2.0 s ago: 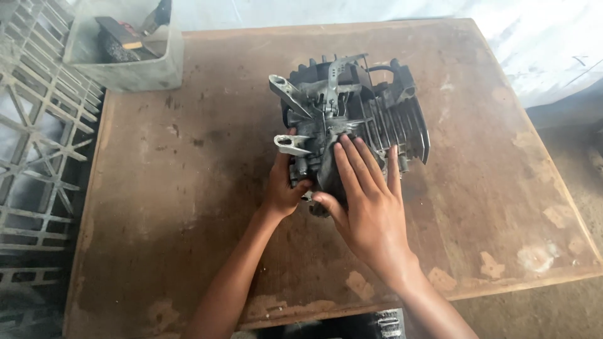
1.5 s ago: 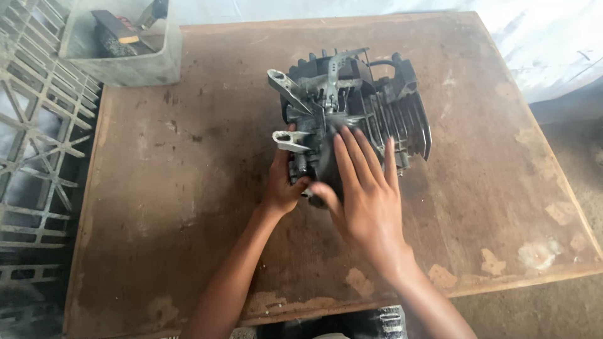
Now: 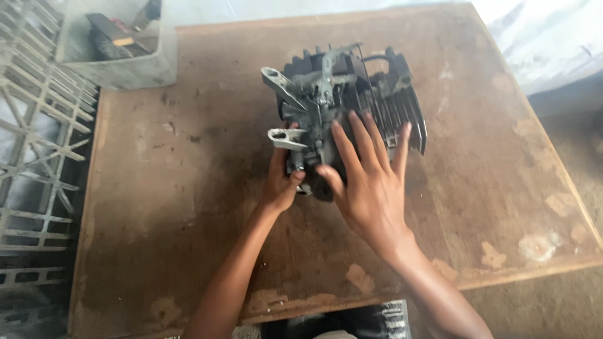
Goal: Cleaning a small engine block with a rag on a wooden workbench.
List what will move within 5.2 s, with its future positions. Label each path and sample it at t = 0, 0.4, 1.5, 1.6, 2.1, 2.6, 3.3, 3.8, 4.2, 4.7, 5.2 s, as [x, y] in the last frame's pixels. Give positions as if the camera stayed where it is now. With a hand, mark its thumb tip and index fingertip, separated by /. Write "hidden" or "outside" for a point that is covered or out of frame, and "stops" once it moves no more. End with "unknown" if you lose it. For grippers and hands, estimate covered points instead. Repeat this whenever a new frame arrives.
dark grey rag: [343, 149] [343, 158] [341, 144] [344, 151] [348, 168] [345, 163] [339, 148] [343, 154] [336, 145] [341, 160] [338, 159]
right hand: [315, 169]/[338, 123] [307, 175]/[343, 129] [298, 173]/[330, 123] [305, 191]/[336, 135] [308, 204]/[338, 145] [308, 203]/[335, 146] [302, 176]/[330, 126] [307, 188]/[333, 133] [310, 179]/[335, 133] [313, 196]/[335, 143] [312, 207]/[342, 151]

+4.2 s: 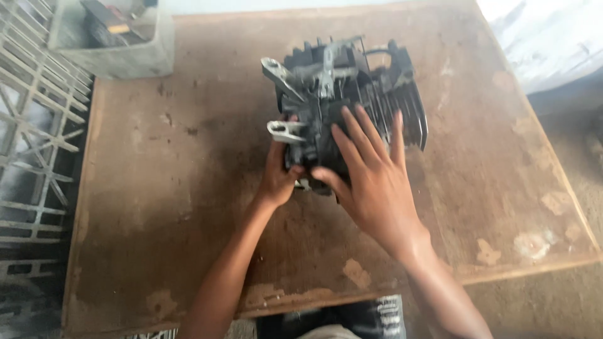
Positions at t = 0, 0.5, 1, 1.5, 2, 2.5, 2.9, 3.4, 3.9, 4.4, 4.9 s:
dark grey rag: [339, 141] [343, 157] [340, 155] [337, 145] [338, 148] [335, 150] [337, 151] [343, 149] [344, 158] [344, 153] [344, 150]
right hand: [312, 175]/[338, 129] [314, 192]/[338, 139] [313, 203]/[344, 148] [310, 189]/[337, 135] [302, 183]/[335, 128] [303, 189]/[335, 132] [308, 184]/[338, 134] [317, 193]/[345, 139] [317, 203]/[344, 146] [315, 192]/[340, 141] [313, 185]/[339, 137]

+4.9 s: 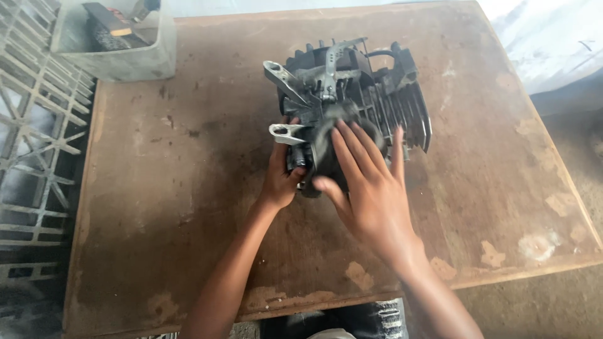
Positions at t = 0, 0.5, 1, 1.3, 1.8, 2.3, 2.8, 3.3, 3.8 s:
dark grey rag: [343, 146] [341, 141] [341, 137] [348, 154] [347, 145] [351, 142] [350, 139] [355, 147] [352, 154]
left hand: [302, 170]/[297, 121] [301, 173]/[294, 122] [300, 169]/[292, 118] [304, 168]/[295, 121] [304, 167]/[299, 117] [290, 165]/[297, 119] [307, 125]/[305, 108] [315, 132]/[320, 95] [311, 133]/[310, 86]
right hand: [312, 183]/[338, 132] [312, 165]/[341, 119] [307, 164]/[339, 113] [313, 196]/[345, 138] [307, 186]/[341, 127] [311, 182]/[346, 122] [314, 182]/[348, 121] [317, 190]/[352, 130] [317, 199]/[349, 140]

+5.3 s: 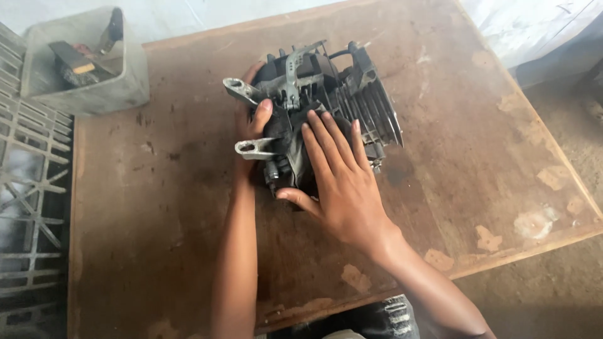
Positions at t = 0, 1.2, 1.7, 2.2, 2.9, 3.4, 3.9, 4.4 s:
dark grey rag: [316, 146] [322, 161] [319, 152] [315, 147] [319, 169] [314, 164] [314, 156] [310, 150]
right hand: [276, 195]/[308, 125] [283, 208]/[314, 139] [282, 202]/[311, 135] [277, 188]/[305, 125] [289, 221]/[315, 154] [288, 218]/[312, 149] [284, 201]/[308, 137] [275, 193]/[304, 130]

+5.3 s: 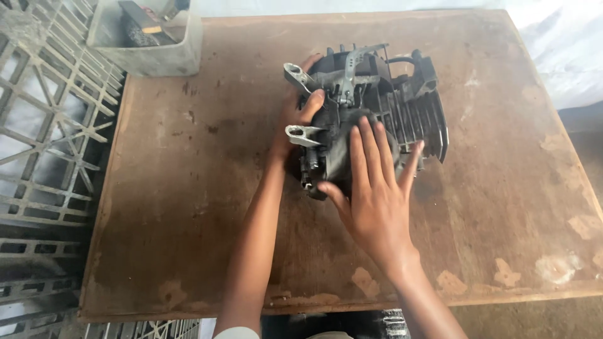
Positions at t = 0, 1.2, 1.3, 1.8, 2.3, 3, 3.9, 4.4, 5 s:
dark grey rag: [358, 149] [355, 155] [359, 165] [358, 161] [356, 152] [357, 160] [357, 157] [355, 155] [357, 166]
right hand: [314, 184]/[359, 129] [311, 192]/[354, 134] [316, 207]/[358, 149] [318, 200]/[354, 145] [321, 187]/[355, 133] [318, 197]/[360, 139] [318, 196]/[355, 139] [314, 188]/[353, 132] [316, 207]/[356, 145]

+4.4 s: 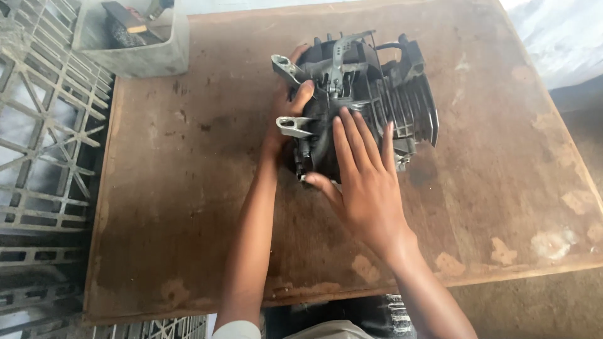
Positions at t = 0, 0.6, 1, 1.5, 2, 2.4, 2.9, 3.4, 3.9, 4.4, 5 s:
dark grey rag: [342, 143] [344, 153] [343, 151] [345, 148] [342, 140] [343, 141] [347, 144] [344, 158] [345, 137] stops
right hand: [304, 178]/[339, 120] [307, 197]/[342, 132] [306, 196]/[340, 134] [306, 192]/[341, 129] [304, 178]/[341, 119] [307, 176]/[339, 120] [321, 172]/[346, 126] [325, 191]/[353, 137] [320, 174]/[350, 129] [325, 176]/[352, 130] [310, 171]/[345, 121]

